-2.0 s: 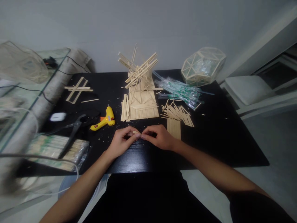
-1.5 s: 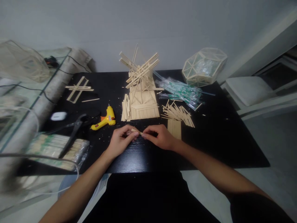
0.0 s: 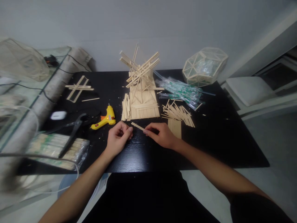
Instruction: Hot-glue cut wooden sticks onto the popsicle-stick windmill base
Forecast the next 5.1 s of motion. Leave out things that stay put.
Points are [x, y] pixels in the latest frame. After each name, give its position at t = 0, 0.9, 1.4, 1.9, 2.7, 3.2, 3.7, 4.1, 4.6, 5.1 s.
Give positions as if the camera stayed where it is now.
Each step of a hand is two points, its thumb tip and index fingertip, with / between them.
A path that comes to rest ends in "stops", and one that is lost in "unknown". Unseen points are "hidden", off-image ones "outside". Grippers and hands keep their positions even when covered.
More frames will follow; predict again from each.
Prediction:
short wooden stick piece: [138, 127] [138, 126] [125, 104] [123, 108] hidden hidden hidden hidden hidden hidden
pair of long wooden sticks: hidden hidden hidden hidden hidden hidden [146, 112] [148, 125] [148, 128] [147, 135]
left hand: [133, 127]/[125, 135] [133, 126]/[133, 124] [129, 105]/[128, 104] [124, 103]/[122, 99] [141, 111]/[139, 109] [141, 110]/[141, 110] [142, 114]/[141, 117] [146, 131]/[146, 135] [149, 142]/[147, 132] [151, 151]/[151, 143]
right hand: [143, 131]/[144, 134] [144, 131]/[144, 132] [148, 125]/[146, 124] [149, 124]/[147, 124] [150, 124]/[147, 124] [150, 124]/[148, 124] [150, 119]/[150, 116] [149, 122]/[150, 122] [147, 127]/[152, 120] [144, 131]/[147, 129]

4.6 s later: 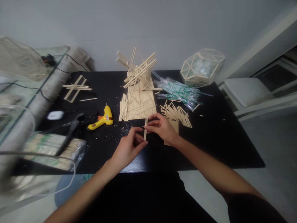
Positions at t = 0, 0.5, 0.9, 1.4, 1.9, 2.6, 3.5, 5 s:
pair of long wooden sticks: [146, 129] [145, 135] [142, 131] stops
left hand: [146, 142]/[145, 132] [148, 152]/[149, 143] [146, 145]/[146, 138] [142, 146]/[144, 138] [142, 145]/[144, 136] [139, 143]/[143, 137] [140, 143]/[143, 137] [103, 126]/[104, 115]
right hand: [144, 128]/[150, 120] [142, 131]/[144, 130] [147, 127]/[144, 127] [146, 132]/[141, 128] [145, 142]/[142, 128] [143, 144]/[140, 128] [142, 144]/[139, 131] [142, 143]/[139, 133]

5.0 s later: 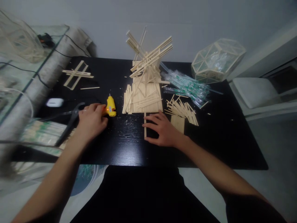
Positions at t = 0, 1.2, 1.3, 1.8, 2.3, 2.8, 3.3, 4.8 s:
yellow hot glue gun: [109, 108] [127, 117] [128, 117] [130, 115] [131, 114] [131, 115] [131, 116] [133, 119]
left hand: [105, 118]/[106, 106] [129, 121]/[124, 123] [131, 121]/[125, 124] [132, 119]/[129, 121] [133, 119]/[132, 118] [133, 119]/[128, 122] [134, 121]/[129, 122] [136, 124]/[128, 126]
right hand: [146, 137]/[143, 127] [145, 138]/[141, 127] [145, 138]/[140, 127] [145, 137]/[141, 129] [145, 137]/[141, 129] [145, 137]/[140, 130] [145, 137]/[141, 132] [145, 137]/[142, 134]

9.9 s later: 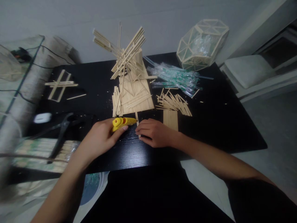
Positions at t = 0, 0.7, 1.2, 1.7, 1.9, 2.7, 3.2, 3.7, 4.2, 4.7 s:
yellow hot glue gun: [123, 122] [101, 116] [97, 117] stops
left hand: [127, 126]/[118, 133] [98, 123]/[96, 116] [129, 128]/[132, 123] [139, 139]/[137, 119] [139, 140]/[139, 119] stops
right hand: [140, 137]/[136, 137] [139, 138]/[136, 137] [140, 140]/[136, 136] [141, 139]/[138, 122] stops

